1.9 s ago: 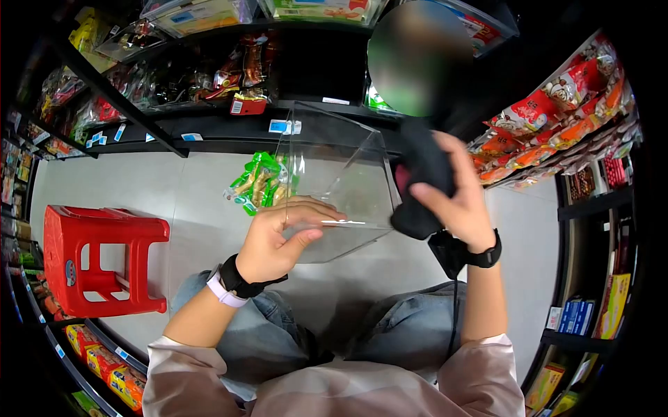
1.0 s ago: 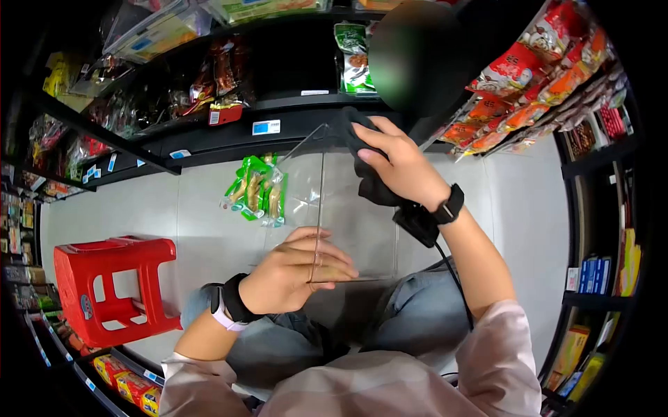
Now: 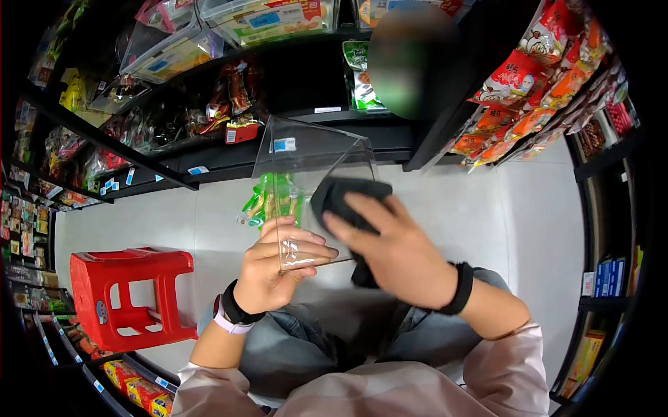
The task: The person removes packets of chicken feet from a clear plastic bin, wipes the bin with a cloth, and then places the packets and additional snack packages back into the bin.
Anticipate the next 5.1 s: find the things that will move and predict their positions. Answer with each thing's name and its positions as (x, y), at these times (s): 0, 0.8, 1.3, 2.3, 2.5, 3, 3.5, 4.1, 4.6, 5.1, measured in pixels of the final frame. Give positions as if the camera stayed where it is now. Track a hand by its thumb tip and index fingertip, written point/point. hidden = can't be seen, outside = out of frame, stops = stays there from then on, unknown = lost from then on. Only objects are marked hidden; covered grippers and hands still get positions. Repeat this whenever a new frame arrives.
clear plastic bin: (315, 190) (349, 192) (356, 209) (303, 177) (318, 187) (342, 186) (363, 211) (366, 200) (302, 155) (320, 178)
black and maroon cloth: (350, 214) (421, 205) (424, 198) (434, 182) (378, 193) (404, 158) (403, 152) (431, 137) (377, 203) (435, 131)
left hand: (316, 267)/(328, 258) (326, 286)/(342, 278) (336, 297)/(353, 293) (280, 259)/(281, 211) (302, 272)/(304, 224) (308, 283)/(311, 233) (330, 300)/(341, 258) (308, 293)/(322, 248) (208, 236)/(221, 198) (207, 274)/(230, 239)
right hand: (370, 245)/(335, 217) (423, 148)/(406, 149) (424, 174)/(418, 137) (437, 184)/(450, 139) (392, 220)/(386, 172) (408, 160)/(405, 127) (404, 156)/(398, 123) (431, 134)/(432, 103) (374, 237)/(378, 187) (431, 143)/(442, 85)

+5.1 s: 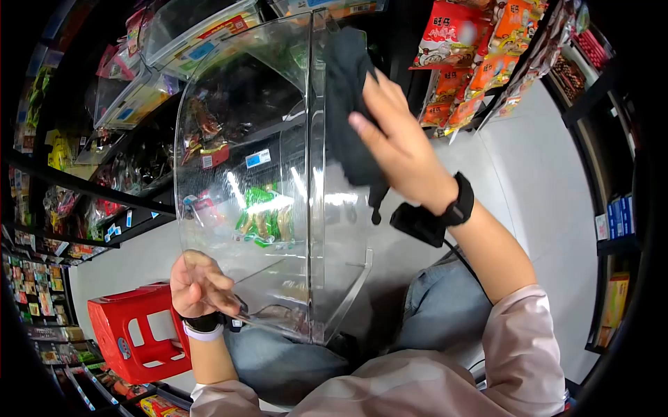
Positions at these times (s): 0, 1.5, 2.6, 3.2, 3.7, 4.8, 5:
clear plastic bin: (271, 182) (318, 157) (279, 196) (320, 248) (335, 240) (258, 199) (273, 178)
black and maroon cloth: (353, 109) (385, 150) (282, 251) (308, 199) (374, 180) (356, 227) (369, 209)
left hand: (189, 286)/(203, 253) (285, 267)/(295, 245) (277, 263)/(274, 257) (294, 298)/(285, 289) (295, 295)/(286, 289) (299, 289)/(304, 249) (175, 235)/(218, 198)
right hand: (352, 122)/(349, 62) (383, 101)/(384, 87) (316, 278)/(276, 264) (325, 209)/(310, 188) (367, 166)/(368, 156) (339, 215)/(340, 202) (360, 190)/(361, 162)

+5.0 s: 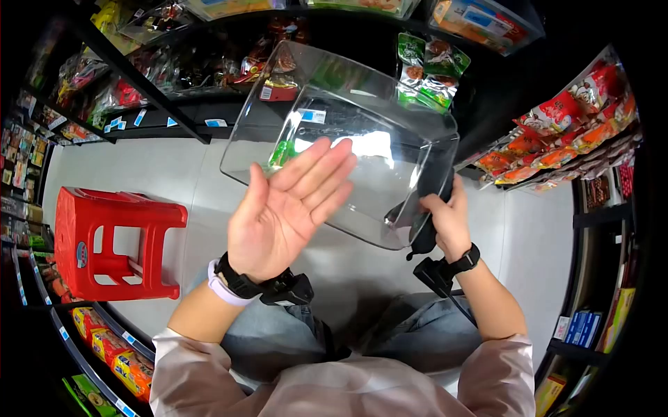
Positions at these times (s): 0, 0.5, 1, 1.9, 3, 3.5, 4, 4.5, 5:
clear plastic bin: (344, 144) (361, 142) (380, 142) (384, 173) (428, 128) (405, 107) (427, 134) (381, 102) (392, 109)
black and maroon cloth: (423, 217) (444, 205) (494, 166) (452, 182) (361, 192) (419, 179) (380, 182) (399, 212) (441, 181)
left hand: (249, 155)/(326, 137) (271, 200)/(279, 196) (290, 183)/(300, 186) (269, 147)/(274, 122) (324, 186)/(325, 168) (298, 174)/(311, 163) (307, 182)/(305, 158) (274, 167)/(278, 152) (289, 182)/(296, 162)
right hand: (425, 196)/(434, 171) (456, 181)/(469, 155) (489, 172)/(513, 149) (478, 148)/(487, 134) (350, 170)/(360, 132) (431, 154)/(434, 131) (344, 179)/(359, 144) (398, 196)/(401, 179) (446, 142)/(451, 137)

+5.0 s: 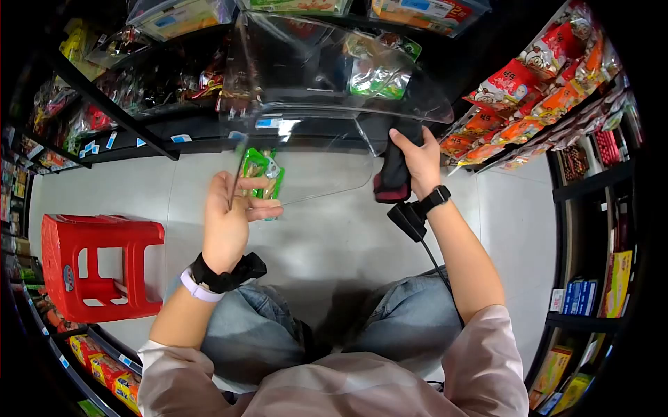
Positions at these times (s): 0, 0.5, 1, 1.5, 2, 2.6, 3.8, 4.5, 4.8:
clear plastic bin: (332, 104) (342, 85) (296, 67) (342, 78) (386, 90) (369, 93) (391, 114) (386, 111) (370, 99)
black and maroon cloth: (396, 169) (363, 166) (352, 182) (337, 154) (327, 165) (342, 176) (365, 175) (368, 228) (332, 223)
left hand: (238, 185)/(244, 166) (297, 198)/(250, 141) (290, 172)/(268, 140) (301, 186)/(287, 154) (310, 197)/(303, 161) (289, 186)/(287, 153) (293, 186)/(298, 165) (294, 183)/(297, 164) (280, 173)/(279, 159)
right hand: (394, 129)/(401, 124) (387, 125)/(389, 120) (343, 148)/(343, 146) (336, 159)/(339, 125) (332, 164)/(322, 138) (348, 178)/(333, 155) (367, 162)/(366, 151) (358, 201)/(361, 201) (330, 207)/(335, 195)

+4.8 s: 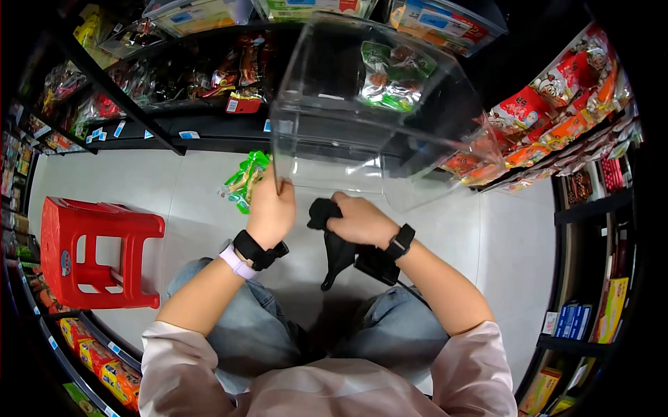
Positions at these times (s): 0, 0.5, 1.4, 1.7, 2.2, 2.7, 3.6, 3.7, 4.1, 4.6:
clear plastic bin: (381, 115) (307, 85) (319, 88) (318, 87) (334, 83) (377, 56) (344, 83) (334, 82) (350, 105) (392, 157)
black and maroon cloth: (334, 235) (386, 185) (344, 179) (329, 231) (365, 195) (351, 204) (320, 257) (329, 265) (365, 221) (317, 236)
left hand: (286, 181)/(286, 167) (247, 164)/(245, 145) (271, 175)/(267, 151) (273, 173)/(271, 153) (260, 169)/(256, 148) (250, 152)/(184, 128) (270, 160)/(243, 107) (261, 159)/(228, 105) (278, 186)/(239, 112) (324, 222)/(286, 135)
right hand: (333, 218)/(338, 207) (401, 160)/(408, 148) (360, 139)/(367, 140) (313, 215)/(324, 201) (371, 154)/(378, 158) (377, 153)/(369, 166) (332, 191)/(319, 205) (320, 225)/(320, 221) (427, 144)/(405, 159) (297, 247)/(294, 186)

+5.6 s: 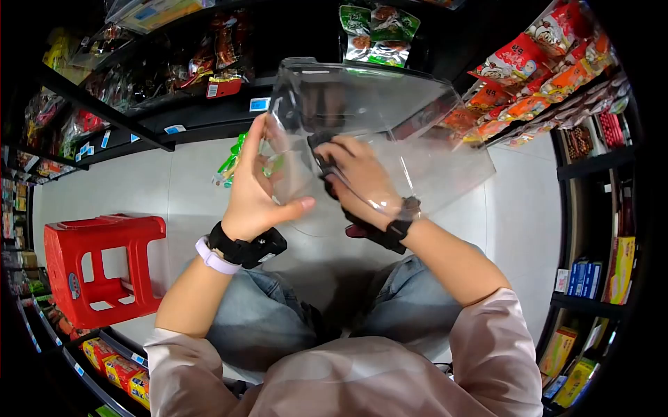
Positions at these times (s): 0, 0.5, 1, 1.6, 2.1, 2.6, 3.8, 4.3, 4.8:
clear plastic bin: (371, 141) (348, 136) (306, 117) (317, 131) (321, 70) (325, 77) (366, 85) (371, 95) (358, 97)
black and maroon cloth: (336, 172) (372, 169) (404, 211) (399, 151) (369, 161) (338, 179) (332, 196) (386, 173) (398, 201)
left hand: (310, 200)/(267, 114) (291, 184)/(251, 111) (251, 163)/(211, 112) (241, 148)/(227, 122) (304, 192)/(203, 93) (305, 184)/(229, 86) (326, 206)/(260, 97) (333, 216)/(276, 109) (315, 224)/(265, 122)
right hand: (338, 174)/(323, 149) (368, 156)/(366, 138) (393, 193)/(387, 177) (395, 132)/(401, 120) (376, 117)/(381, 110) (352, 138)/(359, 130) (318, 170)/(293, 142) (381, 152)/(368, 131) (411, 199)/(389, 184)

